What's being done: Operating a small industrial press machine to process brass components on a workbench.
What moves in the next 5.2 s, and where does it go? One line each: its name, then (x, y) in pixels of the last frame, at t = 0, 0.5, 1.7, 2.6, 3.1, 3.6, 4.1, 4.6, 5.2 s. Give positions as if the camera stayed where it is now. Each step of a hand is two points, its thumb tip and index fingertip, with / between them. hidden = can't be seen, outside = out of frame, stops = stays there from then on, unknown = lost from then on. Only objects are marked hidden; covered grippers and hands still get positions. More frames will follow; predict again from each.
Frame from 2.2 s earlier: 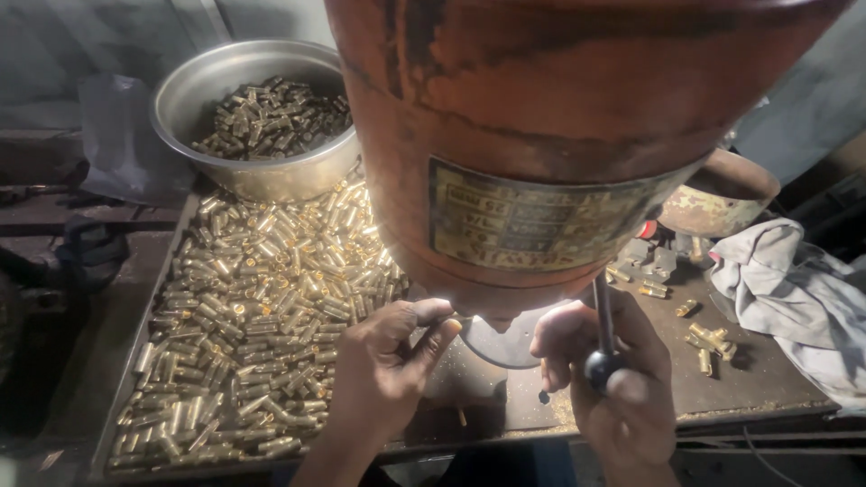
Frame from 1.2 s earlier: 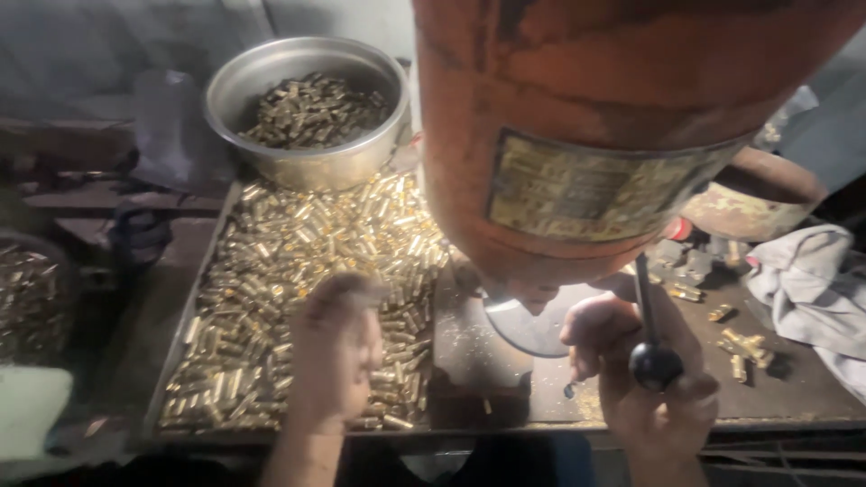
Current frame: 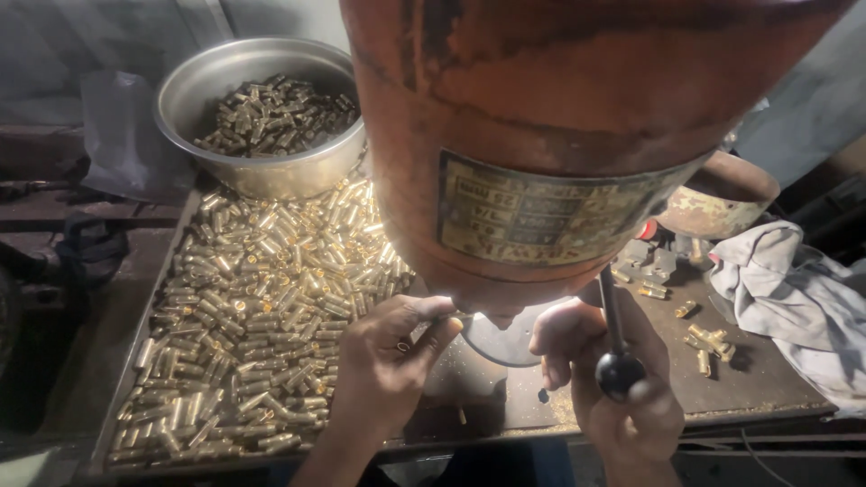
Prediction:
press lever with black ball knob: (620, 373) (581, 336) (629, 379) (598, 365) (582, 343) (626, 368) (624, 372) (625, 376) (587, 352)
small brass sleeve: hidden hidden hidden hidden hidden hidden hidden (437, 316) (459, 317)
left hand: (455, 324)/(450, 303) (456, 325)/(452, 305) (317, 350)/(319, 347) (453, 327)/(444, 307) (454, 327)/(445, 309) (340, 327)/(352, 328) (355, 374)/(351, 367) (429, 334)/(435, 310) (456, 325)/(453, 305)
right hand: (661, 386)/(568, 295) (586, 338)/(570, 293) (696, 403)/(576, 295) (623, 369)/(572, 297) (599, 343)/(570, 296) (689, 394)/(576, 284) (686, 396)/(575, 281) (687, 401)/(577, 288) (609, 355)/(578, 292)

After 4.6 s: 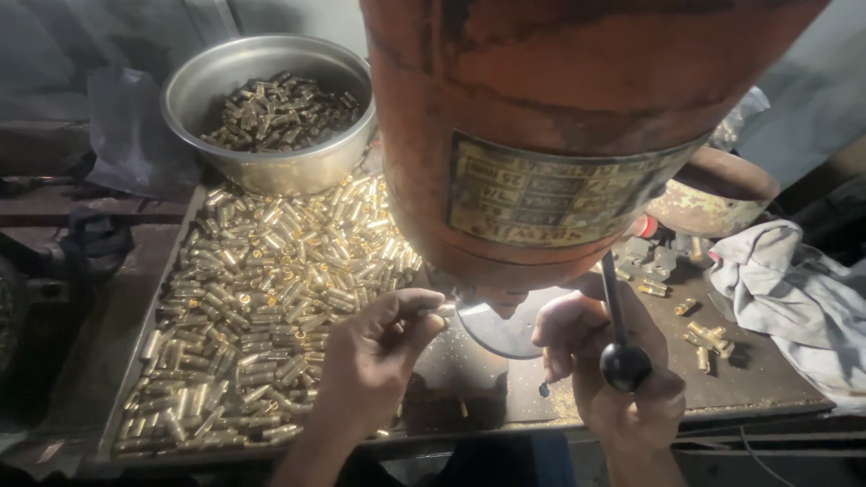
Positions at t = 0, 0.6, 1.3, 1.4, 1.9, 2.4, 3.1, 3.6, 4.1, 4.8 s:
press lever with black ball knob: (625, 365) (589, 346) (627, 355) (635, 351) (626, 361) (625, 366) (596, 356) (629, 355) (627, 363) (598, 356)
small brass sleeve: (441, 310) (463, 310) hidden hidden hidden hidden hidden hidden hidden hidden
left hand: (434, 327)/(439, 303) (460, 318)/(457, 298) (377, 322)/(377, 312) (353, 327)/(357, 324) (399, 388)/(395, 363) (450, 317)/(448, 295) (459, 320)/(453, 303) (355, 335)/(363, 329) (388, 334)/(392, 310) (457, 318)/(450, 301)
right hand: (685, 387)/(578, 282) (609, 345)/(579, 285) (684, 379)/(576, 277) (687, 377)/(582, 274) (683, 379)/(579, 275) (711, 412)/(563, 292) (612, 351)/(580, 280) (683, 383)/(576, 277) (687, 385)/(577, 282) (618, 357)/(580, 286)

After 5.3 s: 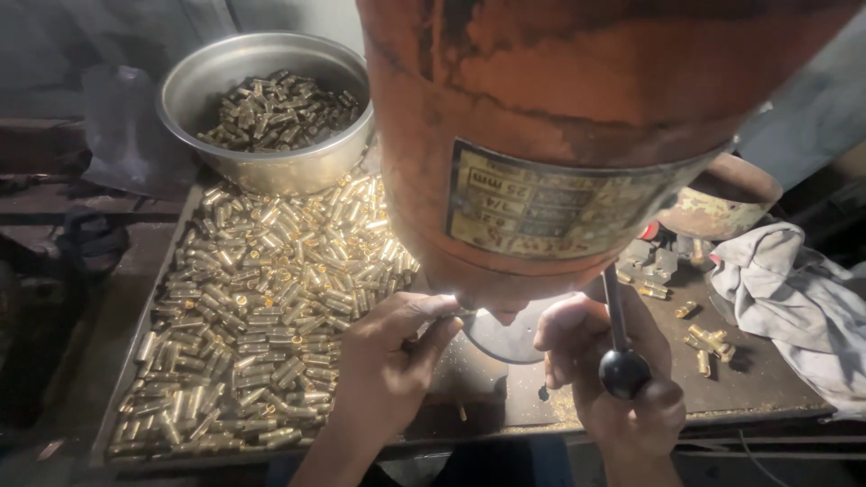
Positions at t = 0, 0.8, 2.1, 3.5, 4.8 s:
press lever with black ball knob: (624, 372) (643, 356) (628, 375) (635, 361) (593, 357)
left hand: (455, 321)/(451, 300) (454, 416)/(460, 398) (451, 319)/(450, 301) (357, 350)/(362, 340) (457, 320)/(450, 301)
right hand: (671, 385)/(576, 299) (532, 413)/(542, 398) (706, 409)/(571, 284) (675, 411)/(561, 280) (609, 361)/(566, 299)

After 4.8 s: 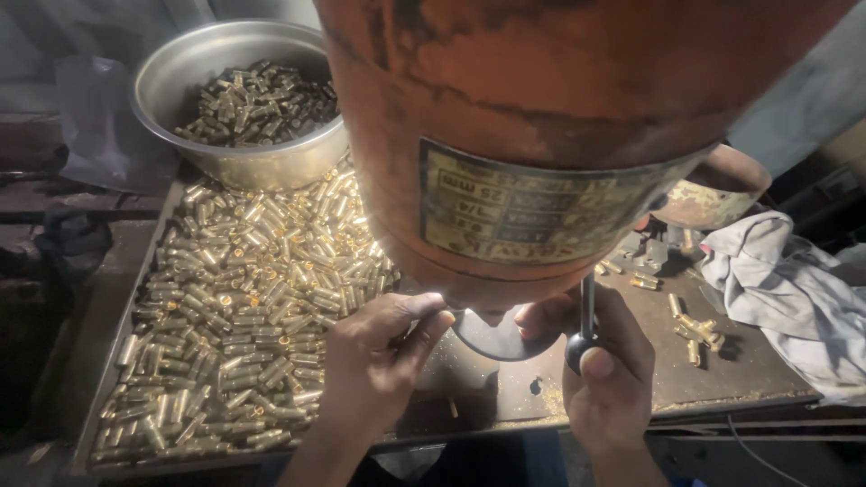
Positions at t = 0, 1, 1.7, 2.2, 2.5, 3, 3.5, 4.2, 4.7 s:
press lever with black ball knob: (585, 350) (619, 362) (616, 372) (604, 368) (582, 344) (618, 365) (618, 370) stops
small brass sleeve: hidden hidden (405, 328) (449, 312) (449, 309) (409, 302) hidden hidden hidden
left hand: (445, 317)/(438, 297) (356, 353)/(362, 341) (405, 343)/(404, 323) (446, 319)/(436, 300) (445, 317)/(434, 298) (392, 316)/(393, 301) (381, 374)/(380, 368) (382, 353)/(382, 339) (422, 325)/(423, 304)
right hand: (601, 356)/(557, 291) (676, 409)/(566, 271) (678, 421)/(559, 279) (639, 391)/(563, 282) (596, 349)/(560, 291) (681, 414)/(570, 273) (675, 416)/(565, 275) (670, 415)/(558, 278) (694, 439)/(548, 281)

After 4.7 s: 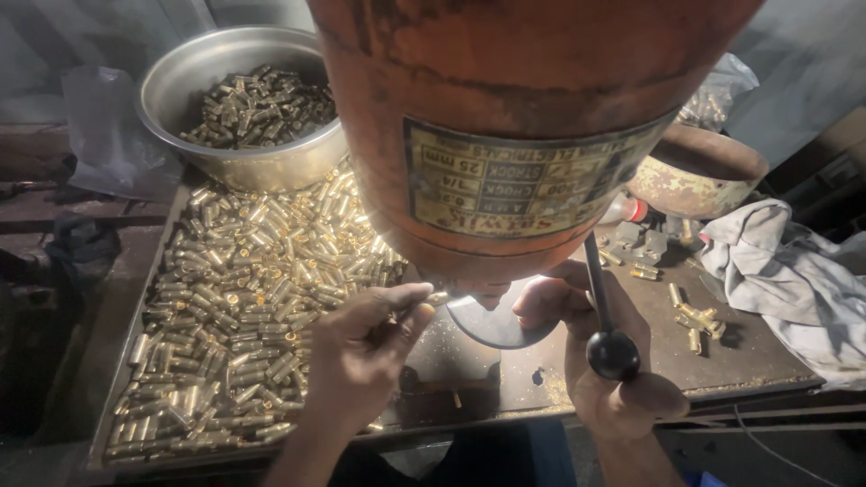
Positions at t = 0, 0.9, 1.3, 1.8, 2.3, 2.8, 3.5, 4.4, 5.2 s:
press lever with black ball knob: (612, 354) (610, 352) (616, 351) (613, 353) (617, 356) (577, 330) (612, 352) stops
left hand: (424, 314)/(425, 294) (444, 310)/(439, 291) (370, 320)/(374, 317) (385, 340)/(379, 335) (445, 313)/(440, 291) (446, 313)/(445, 294) (427, 315)/(429, 294) (391, 333)/(386, 327) (428, 318)/(434, 295)
right hand: (684, 408)/(546, 268) (633, 358)/(553, 278) (673, 390)/(559, 260) (667, 391)/(560, 265) (674, 400)/(563, 268) (590, 340)/(557, 277) (664, 385)/(549, 267) stops

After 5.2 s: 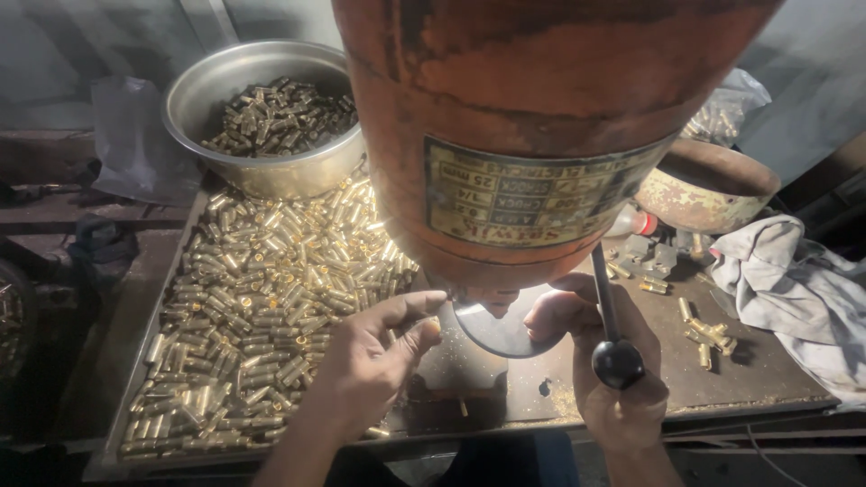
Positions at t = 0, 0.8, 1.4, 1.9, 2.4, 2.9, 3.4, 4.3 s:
press lever with black ball knob: (617, 363) (618, 366) (598, 355) (575, 327) (622, 367) (629, 368) (627, 366) (619, 370)
small brass sleeve: hidden (461, 309) (464, 308) (464, 311) (324, 118) hidden hidden hidden
left hand: (438, 324)/(443, 302) (455, 317)/(448, 296) (458, 313)/(448, 298) (459, 316)/(448, 301) (318, 127)/(318, 142) (313, 227)/(320, 213) (364, 274)/(361, 268) (413, 311)/(432, 311)
right hand: (664, 394)/(564, 277) (693, 414)/(559, 273) (628, 365)/(565, 277) (590, 330)/(559, 291) (684, 397)/(570, 286) (679, 387)/(568, 284) (690, 391)/(564, 282) (708, 372)/(566, 261)

